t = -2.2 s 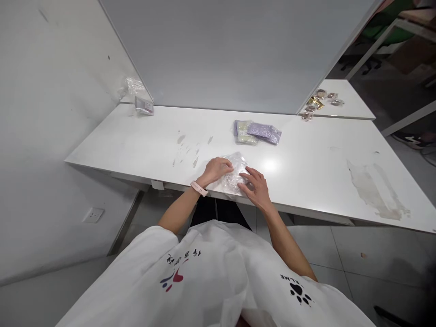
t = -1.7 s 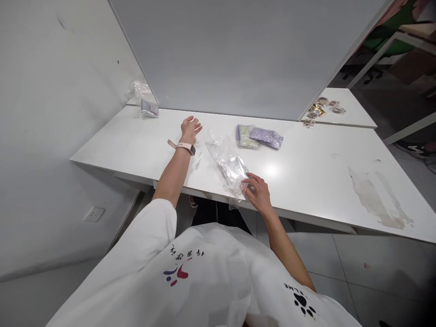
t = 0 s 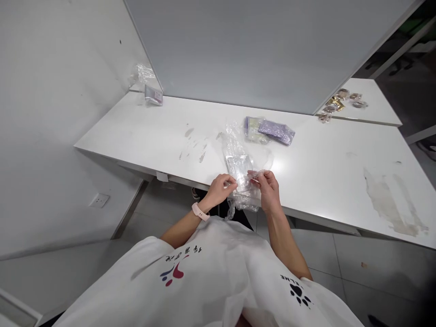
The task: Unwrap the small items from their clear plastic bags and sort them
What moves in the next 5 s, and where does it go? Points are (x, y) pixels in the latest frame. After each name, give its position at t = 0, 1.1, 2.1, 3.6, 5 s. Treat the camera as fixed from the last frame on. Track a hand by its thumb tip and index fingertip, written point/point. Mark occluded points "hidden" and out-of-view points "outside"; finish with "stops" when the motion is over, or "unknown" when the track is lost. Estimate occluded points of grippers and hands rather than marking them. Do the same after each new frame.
silver foil packets with green labels: (238, 170) (241, 172) (244, 169) (336, 167) (335, 166)
clear plastic wrap: (240, 173) (262, 175) (260, 172) (253, 171) (235, 174)
left hand: (238, 184)/(235, 187) (248, 195)/(250, 181) (232, 187)/(251, 171) (218, 171)/(219, 160) (200, 162)/(192, 152)
right hand: (259, 172)/(257, 176) (338, 198)/(348, 194) (252, 175)/(251, 166) (347, 166)/(364, 167) (267, 176)/(273, 177)

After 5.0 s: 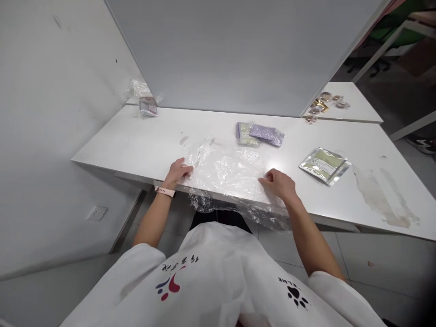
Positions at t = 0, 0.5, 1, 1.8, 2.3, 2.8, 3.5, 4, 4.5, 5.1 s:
purple sachets: (266, 134) (266, 134) (266, 134) (257, 129) (275, 157) (244, 167) (254, 164) (246, 166) (243, 167) (252, 169)
clear plastic wrap: (228, 177) (235, 215) (160, 154) (168, 142) (165, 140) stops
clear plastic wrap: (266, 134) (266, 134) (266, 134) (257, 129) (275, 157) (241, 174) (245, 183) (243, 192) (246, 186) (238, 179)
right hand: (260, 178)/(266, 178) (325, 217)/(319, 224) (202, 152)/(197, 154) (258, 132)/(263, 125) (274, 167)/(272, 169) (243, 176)/(244, 168) (260, 166)/(256, 164) (252, 168)/(247, 168) (247, 172)/(243, 169) (256, 172)/(259, 168)

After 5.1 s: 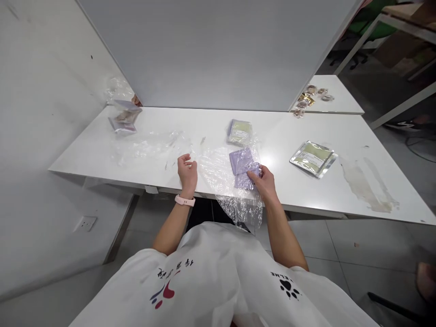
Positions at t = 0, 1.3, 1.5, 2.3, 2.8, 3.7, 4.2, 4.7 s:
purple sachets: (244, 168) (245, 169) (244, 170) (249, 167) (319, 154) stops
silver foil packet with green label: (239, 132) (239, 132) (239, 132) (239, 132) (239, 132) (239, 132) (239, 132) (251, 144)
purple sachet: (230, 128) (230, 128) (230, 128) (230, 128) (230, 128) (230, 128) (230, 128) (248, 135)
clear plastic wrap: (230, 180) (235, 178) (236, 178) (237, 175) (241, 175) (171, 131) (162, 144) (156, 143)
clear plastic wrap: (240, 133) (240, 133) (240, 133) (240, 133) (240, 133) (240, 133) (240, 133) (250, 141)
left hand: (194, 161)/(191, 156) (234, 184)/(237, 171) (235, 184)/(237, 172) (240, 184)/(236, 167) (241, 186)/(237, 169) (130, 120)/(143, 124) (137, 159)/(139, 154) (173, 155)/(175, 147)
right hand: (248, 171)/(251, 166) (251, 175)/(249, 164) (247, 168)/(242, 158) (259, 179)/(252, 166) (315, 167)/(320, 152) (208, 144)/(195, 126) (206, 142)/(207, 130) (252, 148)/(250, 148)

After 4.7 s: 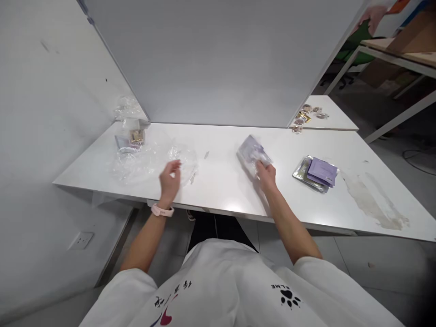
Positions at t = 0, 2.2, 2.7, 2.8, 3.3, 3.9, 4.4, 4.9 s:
silver foil packet with green label: (254, 158) (246, 195) (243, 194) (243, 192) (251, 184) (254, 178) (252, 177) (248, 179)
purple sachet: (251, 150) (242, 180) (241, 179) (241, 178) (248, 168) (260, 163) (262, 166) (254, 165)
clear plastic wrap: (253, 155) (241, 181) (239, 182) (239, 182) (256, 193) (256, 192) (249, 190) (254, 191)
left hand: (179, 169)/(182, 161) (220, 159)/(219, 155) (240, 196)/(236, 179) (243, 194)/(240, 175) (247, 197)/(247, 180) (217, 216)/(221, 212) (194, 188)/(197, 187) (264, 208)/(267, 206)
right hand: (256, 162)/(253, 162) (251, 203)/(246, 194) (241, 198)/(245, 185) (245, 196)/(248, 183) (262, 185)/(254, 186) (261, 185)/(265, 188) (258, 185)/(264, 188) (259, 184)/(259, 178)

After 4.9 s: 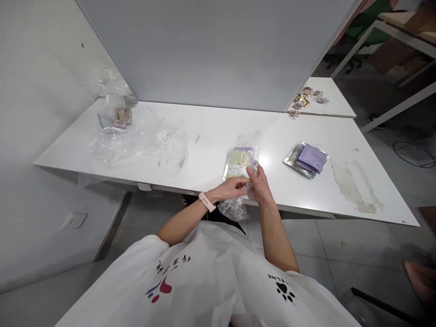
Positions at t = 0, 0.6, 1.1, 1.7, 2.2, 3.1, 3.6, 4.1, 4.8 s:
silver foil packet with green label: (238, 163) (236, 158) (224, 172) (236, 162) (208, 165) (220, 166) (336, 146) (280, 153) (280, 153)
purple sachet: (245, 150) (241, 152) (225, 153) (228, 152) (218, 152) (236, 158) (345, 163) (327, 156) (327, 156)
clear plastic wrap: (239, 174) (241, 185) (248, 180) (254, 184) (235, 176) (235, 176) (243, 172) (242, 175) (216, 184)
left hand: (250, 192)/(253, 190) (243, 168)/(229, 153) (216, 160)/(213, 156) (232, 173)/(233, 156) (201, 165)/(202, 158) (204, 166)/(201, 163) (205, 166)/(202, 164) (205, 166)/(203, 164) (213, 185)/(225, 175)
right hand: (247, 169)/(249, 163) (251, 165)/(246, 164) (279, 165)/(275, 168) (283, 163)/(276, 163) (295, 175)/(310, 167) (233, 157)/(236, 158) (345, 153)/(350, 154) unknown

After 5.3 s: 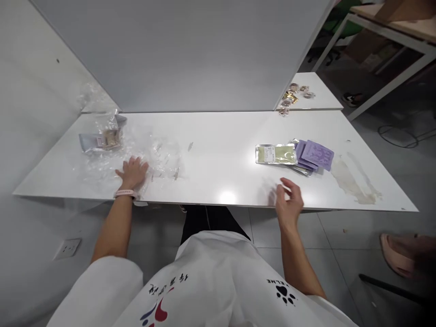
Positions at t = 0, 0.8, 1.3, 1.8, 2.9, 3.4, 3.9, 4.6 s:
silver foil packets with green labels: (303, 169) (303, 169) (304, 154) (313, 158) (295, 94) (287, 91) hidden hidden
purple sachets: (304, 155) (304, 151) (302, 151) (301, 150) (295, 95) (289, 94) hidden hidden
silver foil packet with green label: (276, 154) (286, 151) (275, 146) (295, 160) hidden hidden hidden hidden
purple sachet: (318, 154) (319, 150) (316, 150) (314, 145) (302, 90) (290, 90) hidden hidden
clear plastic wrap: (140, 165) (151, 166) stops
left hand: (148, 163)/(142, 163) (272, 159)/(284, 149) (267, 141)/(269, 142) (306, 145)/(300, 146) (295, 114)/(297, 112) (291, 106)/(291, 102) (287, 106)/(290, 103) (282, 144)/(287, 142)
right hand: (281, 185)/(281, 179) (307, 157)/(315, 146) (308, 156)/(310, 147) (291, 166)/(304, 148) (292, 109)/(301, 97) (284, 101)/(291, 88) (276, 88)/(277, 93) (287, 129)/(285, 125)

